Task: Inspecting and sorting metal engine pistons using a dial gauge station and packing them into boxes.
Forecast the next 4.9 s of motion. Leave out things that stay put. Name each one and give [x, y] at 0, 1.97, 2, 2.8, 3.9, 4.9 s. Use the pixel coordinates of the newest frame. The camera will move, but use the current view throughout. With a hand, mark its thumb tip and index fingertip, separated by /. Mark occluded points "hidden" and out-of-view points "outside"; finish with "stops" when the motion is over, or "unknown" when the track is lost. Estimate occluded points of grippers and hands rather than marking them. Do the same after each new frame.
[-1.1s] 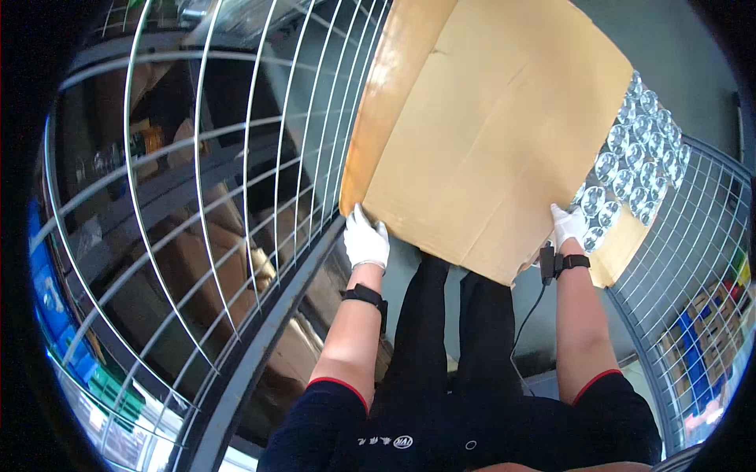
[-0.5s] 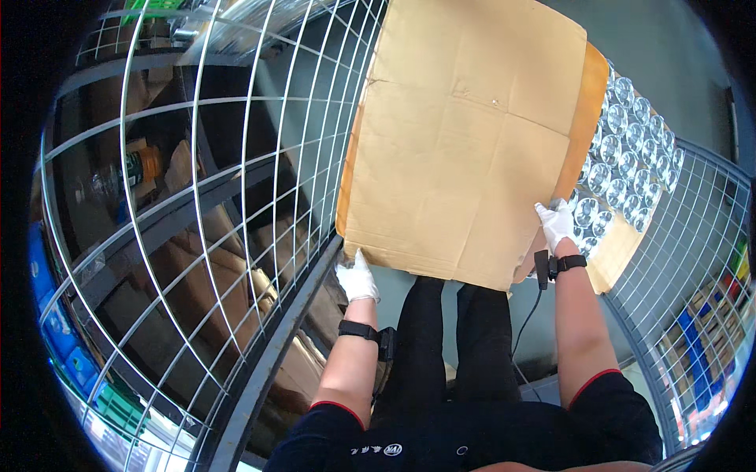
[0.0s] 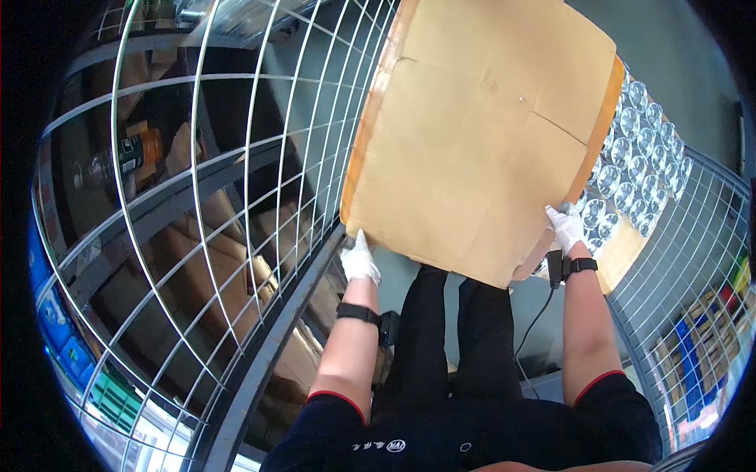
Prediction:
left hand: [360, 227]/[351, 239] outside outside outside [499, 462]/[505, 456] outside
right hand: [548, 207]/[554, 208] [568, 390]/[576, 369] [551, 404]/[559, 382] outside outside outside

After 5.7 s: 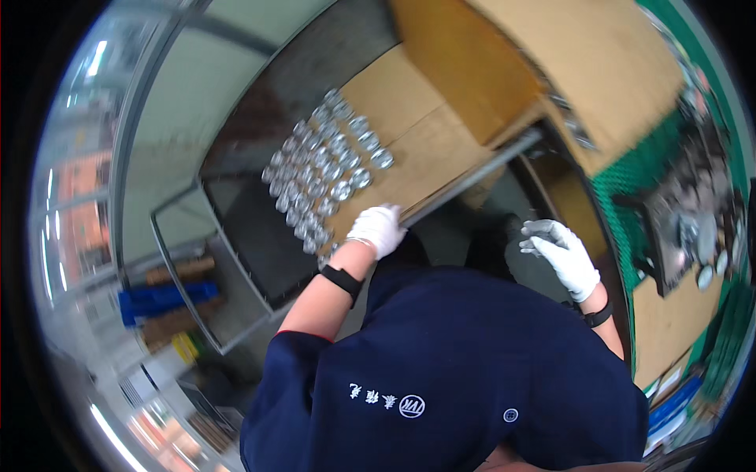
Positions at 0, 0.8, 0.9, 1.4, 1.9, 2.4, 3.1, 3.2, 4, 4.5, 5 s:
bunch of four metal pistons: hidden [322, 187] [322, 187] [331, 190] [333, 196] [338, 198] [305, 188] [305, 181] outside outside outside
bunch of four metal pistons: hidden [366, 161] [366, 161] [376, 162] [383, 165] [393, 166] [493, 55] [524, 44] [638, 32] [632, 31] hidden
left hand: [404, 229]/[397, 209] [322, 198]/[315, 187] [337, 198]/[328, 182] [338, 196]/[340, 182] [342, 198]/[343, 192] [339, 204]/[339, 201] [304, 198]/[300, 188] [303, 192]/[299, 182] outside outside [271, 249]/[263, 246]
right hand: [532, 241]/[526, 229] [358, 169]/[357, 144] [362, 177]/[360, 152] [377, 173]/[369, 157] [382, 170]/[380, 165] [386, 172]/[388, 167] [490, 63]/[501, 39] [518, 53]/[527, 29] [637, 27]/[636, 32] [636, 33]/[641, 32] outside

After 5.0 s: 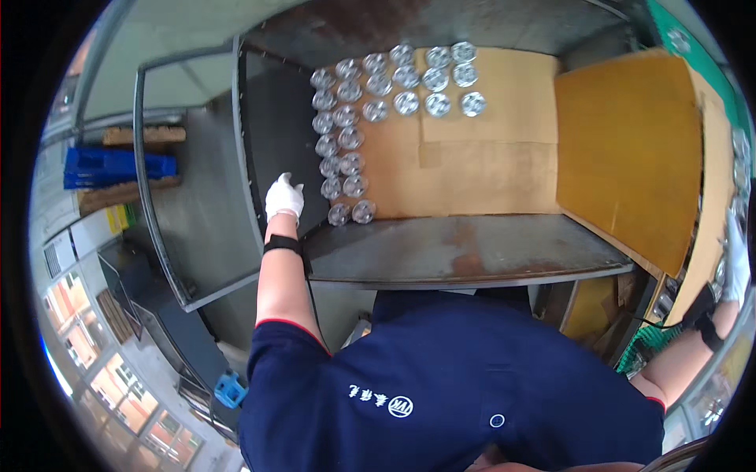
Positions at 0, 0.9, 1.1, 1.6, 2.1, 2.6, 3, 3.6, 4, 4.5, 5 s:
bunch of four metal pistons: [347, 201] [347, 201] [346, 201] [347, 206] [364, 189] [485, 162] [718, 210] [719, 234] stops
bunch of four metal pistons: [339, 153] [339, 153] [340, 155] [381, 161] [522, 189] [706, 308] [699, 285] [706, 297] hidden hidden hidden
left hand: [295, 187]/[284, 176] [353, 214]/[358, 195] [357, 210]/[359, 199] [356, 210]/[355, 207] [378, 188]/[382, 169] [472, 175]/[482, 160] [718, 220]/[715, 209] [704, 208]/[716, 194] [367, 190]/[360, 171] [358, 133]/[351, 113] [388, 103]/[389, 87]
right hand: [731, 204]/[735, 192] [354, 163]/[341, 165] [357, 165]/[347, 166] [384, 172]/[385, 168] [533, 188]/[529, 181] [707, 301]/[712, 294] [696, 275]/[704, 281] [706, 295]/[710, 297] [572, 186]/[582, 160] [446, 119]/[454, 93] [441, 110]/[441, 86]

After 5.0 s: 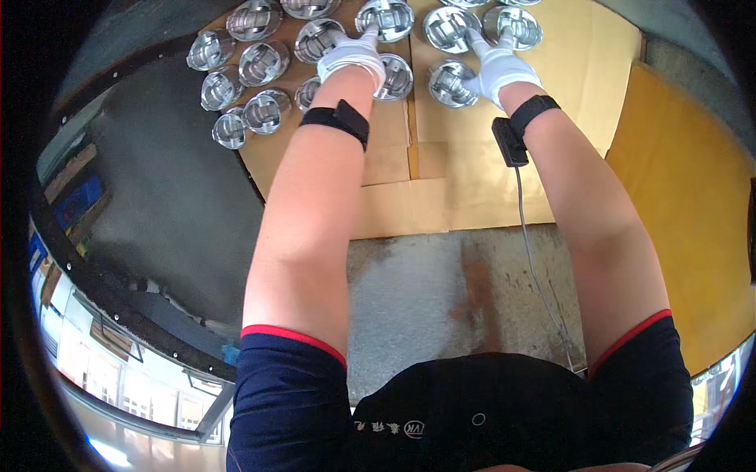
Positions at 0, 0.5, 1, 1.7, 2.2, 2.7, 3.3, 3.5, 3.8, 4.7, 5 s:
bunch of four metal pistons: [352, 57] [350, 65] [338, 74] [369, 228] [402, 323] [655, 453] [723, 365] [720, 371] [687, 397] [673, 400] [673, 400]
bunch of four metal pistons: [482, 54] [489, 60] [484, 66] [513, 217] hidden hidden hidden hidden hidden hidden hidden
left hand: [365, 62]/[366, 26] [352, 79]/[354, 53] [346, 83]/[348, 60] [354, 231]/[351, 210] [386, 317]/[382, 295] [639, 448]/[656, 438] [719, 365]/[723, 351] [713, 370]/[721, 359] [678, 399]/[684, 390] [642, 425]/[648, 418] outside
right hand: [473, 81]/[473, 31] [468, 85]/[476, 51] [488, 81]/[479, 58] [501, 226]/[500, 210] unknown

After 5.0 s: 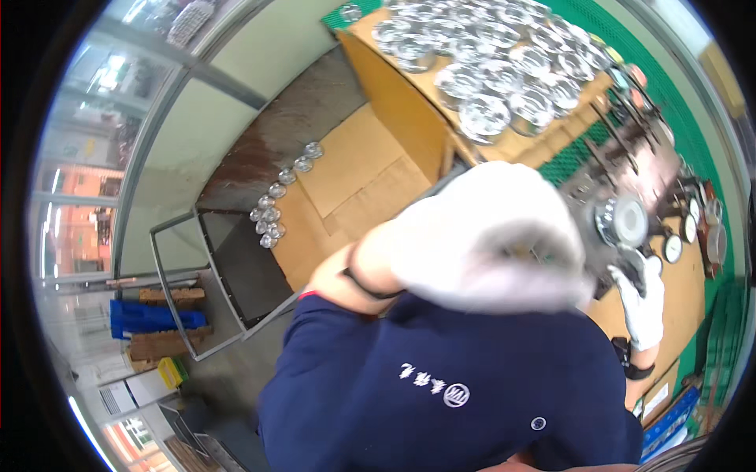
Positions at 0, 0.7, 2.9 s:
single metal piston: [621, 221] [626, 221] [660, 240]
left hand: [560, 308]/[563, 272] [597, 237]/[639, 202] [472, 140]/[463, 121]
right hand: [615, 278]/[622, 251] [603, 268]/[608, 251] [660, 243]/[653, 239]

